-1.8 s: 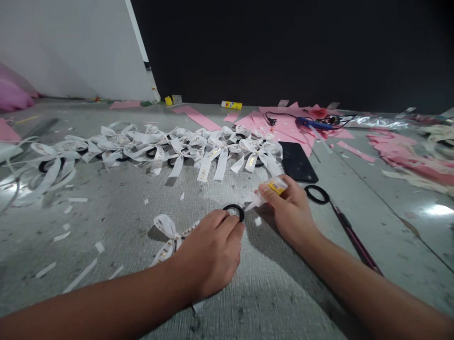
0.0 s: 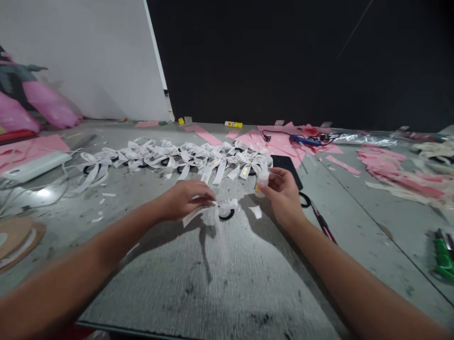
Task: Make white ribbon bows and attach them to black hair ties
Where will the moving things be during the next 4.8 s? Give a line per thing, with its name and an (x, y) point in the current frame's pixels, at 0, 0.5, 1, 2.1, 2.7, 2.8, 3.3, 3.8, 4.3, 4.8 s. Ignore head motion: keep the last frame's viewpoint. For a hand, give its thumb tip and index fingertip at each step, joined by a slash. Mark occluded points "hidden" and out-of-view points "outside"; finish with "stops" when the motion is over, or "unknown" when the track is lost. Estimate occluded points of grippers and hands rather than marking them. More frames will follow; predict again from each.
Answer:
white ribbon bow: (216, 206) (232, 203) (231, 206) (228, 200) (227, 199) stops
left hand: (212, 202)/(214, 204) (227, 194)/(232, 198) (224, 196)/(232, 202) (218, 217)/(217, 221) (212, 223)/(215, 224) (210, 223)/(215, 224) (213, 221)/(217, 226) (214, 221)/(220, 223) (214, 220)/(221, 221) (224, 221)/(218, 212)
right hand: (258, 184)/(271, 172) (256, 184)/(269, 174) (256, 185)/(269, 174) (262, 185)/(274, 173) (228, 203)/(232, 198) (227, 202)/(231, 199) (229, 202)/(225, 202) (231, 203)/(226, 202) (232, 203)/(226, 202) (234, 202)/(223, 203)

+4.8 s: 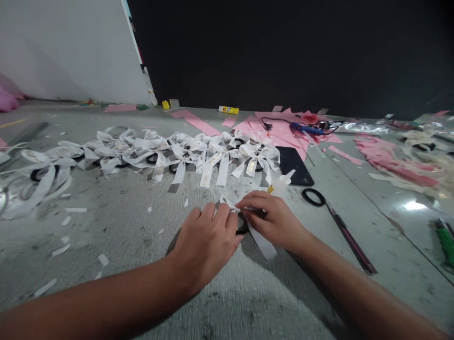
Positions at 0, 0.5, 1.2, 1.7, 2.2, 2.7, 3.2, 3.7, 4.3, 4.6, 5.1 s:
white ribbon bow: (235, 209) (235, 211) (236, 209) (236, 209) (237, 209) (241, 211) stops
left hand: (236, 234)/(228, 223) (237, 234)/(233, 235) (238, 231)/(240, 225) (238, 234)/(237, 231) (241, 235)/(239, 233) (242, 233)/(238, 238) (241, 233)/(235, 237) (242, 233)/(239, 228) (234, 213)/(221, 226) (232, 215)/(221, 226) (231, 214)/(221, 220)
right hand: (248, 210)/(234, 212) (242, 211)/(235, 212) (245, 212)/(242, 214) (246, 210)/(241, 214) (247, 211)/(241, 212) (256, 219)/(251, 221) (255, 218)/(251, 223) (258, 211)/(257, 220) (264, 206)/(266, 219) (266, 204)/(266, 214) (264, 202)/(266, 211)

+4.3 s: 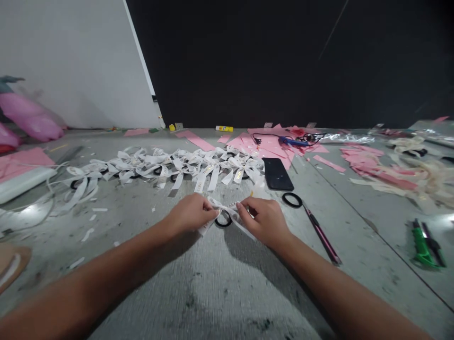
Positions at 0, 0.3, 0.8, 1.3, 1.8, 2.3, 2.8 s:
black hair tie: (223, 218) (224, 219) (225, 219) (220, 222) (125, 205) (113, 184) (114, 184)
white ribbon bow: (225, 209) (225, 209) (227, 210) (224, 211) (131, 200) (117, 176) (118, 177)
left hand: (218, 212)/(208, 222) (218, 214)/(208, 222) (217, 214)/(209, 218) (213, 216)/(206, 213) (116, 205)/(112, 213) (108, 182)/(100, 189) (111, 179)/(96, 189)

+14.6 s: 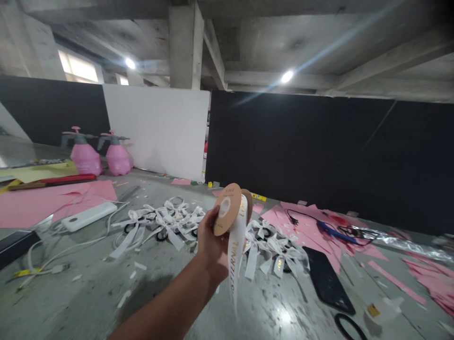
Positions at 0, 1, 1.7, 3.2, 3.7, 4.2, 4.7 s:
cardboard spool of white ribbon: (231, 210) (241, 214) (242, 213) (203, 221) (196, 231) (236, 314) (234, 311)
left hand: (222, 207)/(232, 209) (228, 209)/(238, 208) (229, 206)/(237, 202) (196, 229)/(204, 207) (195, 239)/(208, 221) outside (220, 314)/(243, 303)

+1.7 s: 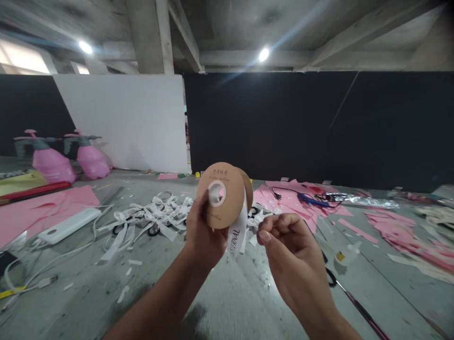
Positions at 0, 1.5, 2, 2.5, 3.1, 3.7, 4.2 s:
cardboard spool of white ribbon: (223, 195) (186, 209) (181, 220) (228, 285) (227, 283) (227, 288) (227, 288)
slim pink and black cutter: (363, 313) (363, 313) (363, 313) (363, 313) (363, 313) (363, 313) (348, 286)
left hand: (209, 191)/(217, 186) (179, 218)/(185, 196) (180, 228)/(191, 208) (237, 314)/(245, 303) (214, 287)/(233, 274) outside outside/(388, 328)
right hand: (262, 231)/(279, 230) (337, 209)/(337, 218) unknown

